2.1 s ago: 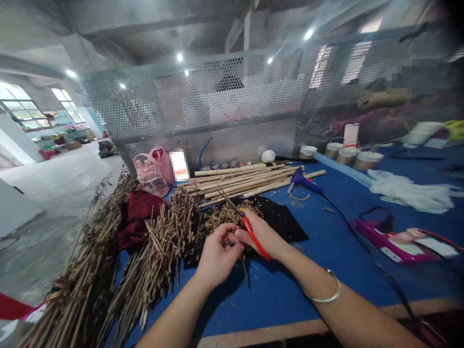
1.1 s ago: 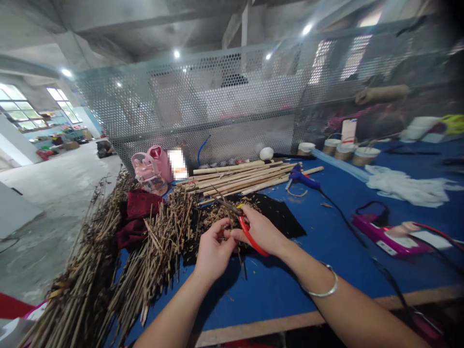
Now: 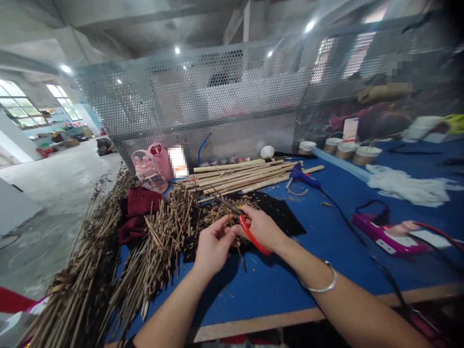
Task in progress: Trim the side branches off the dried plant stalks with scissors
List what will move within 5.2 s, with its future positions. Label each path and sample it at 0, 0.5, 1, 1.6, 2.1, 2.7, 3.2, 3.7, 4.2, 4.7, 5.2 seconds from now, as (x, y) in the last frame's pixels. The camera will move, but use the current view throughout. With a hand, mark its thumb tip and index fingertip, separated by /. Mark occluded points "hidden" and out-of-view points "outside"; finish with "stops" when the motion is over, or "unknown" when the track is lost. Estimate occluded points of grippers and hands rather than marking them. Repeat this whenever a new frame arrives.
red-handled scissors: (243, 220) (241, 220) (240, 218) (237, 220) stops
dried plant stalk: (236, 242) (235, 237) (232, 236) (232, 234) (233, 235) (230, 234) (228, 232) (227, 231) (226, 228) stops
left hand: (237, 232)/(233, 216) (236, 230)/(233, 214) (234, 229)/(230, 213) (233, 230)/(233, 212) (235, 233)/(232, 211) (231, 229)/(230, 211) (231, 225)/(228, 214) (230, 224)/(225, 210) (228, 224)/(228, 212) (225, 223)/(227, 213) (228, 223)/(228, 219)

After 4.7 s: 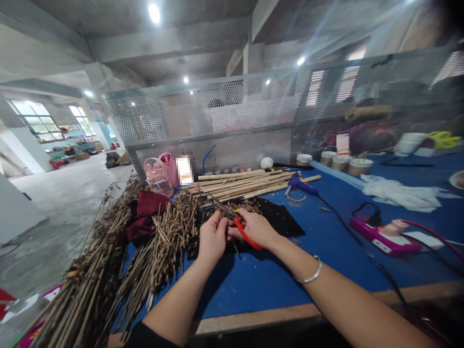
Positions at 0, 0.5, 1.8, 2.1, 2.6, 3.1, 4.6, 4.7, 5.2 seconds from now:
left hand: (228, 219)/(230, 212) (231, 220)/(231, 218) (230, 219)/(234, 223) (230, 219)/(233, 226) (231, 220)/(233, 229) (230, 219)/(234, 228) (226, 217)/(228, 222) (229, 219)/(230, 221) (232, 220)/(236, 221)

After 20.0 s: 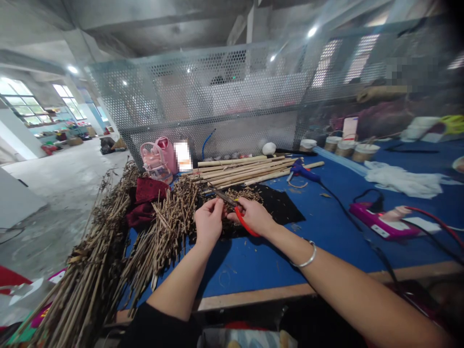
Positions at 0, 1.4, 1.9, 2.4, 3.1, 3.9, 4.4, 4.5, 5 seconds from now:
red-handled scissors: (236, 208) (248, 199) (248, 201) (245, 204) (245, 202) (248, 199) (245, 202) (244, 202) (242, 205)
dried plant stalk: (220, 199) (199, 208) (193, 207) hidden hidden hidden hidden hidden hidden
dried plant stalk: hidden hidden hidden (195, 201) (198, 193) (195, 188) (214, 191) (218, 192) (230, 202)
left hand: (222, 200)/(225, 203) (205, 212)/(204, 207) (197, 212)/(197, 207) (202, 207)/(198, 208) (205, 196)/(201, 193) (196, 188)/(196, 189) (216, 193)/(221, 197) (223, 195)/(226, 196) (234, 203)/(238, 206)
right hand: (229, 214)/(239, 213) (239, 203)/(247, 206) (238, 205)/(246, 207) (236, 210)/(247, 210) (237, 209)/(248, 209) (238, 205)/(248, 207) (238, 210)/(244, 207) (236, 212)/(243, 206) (233, 216)/(242, 207)

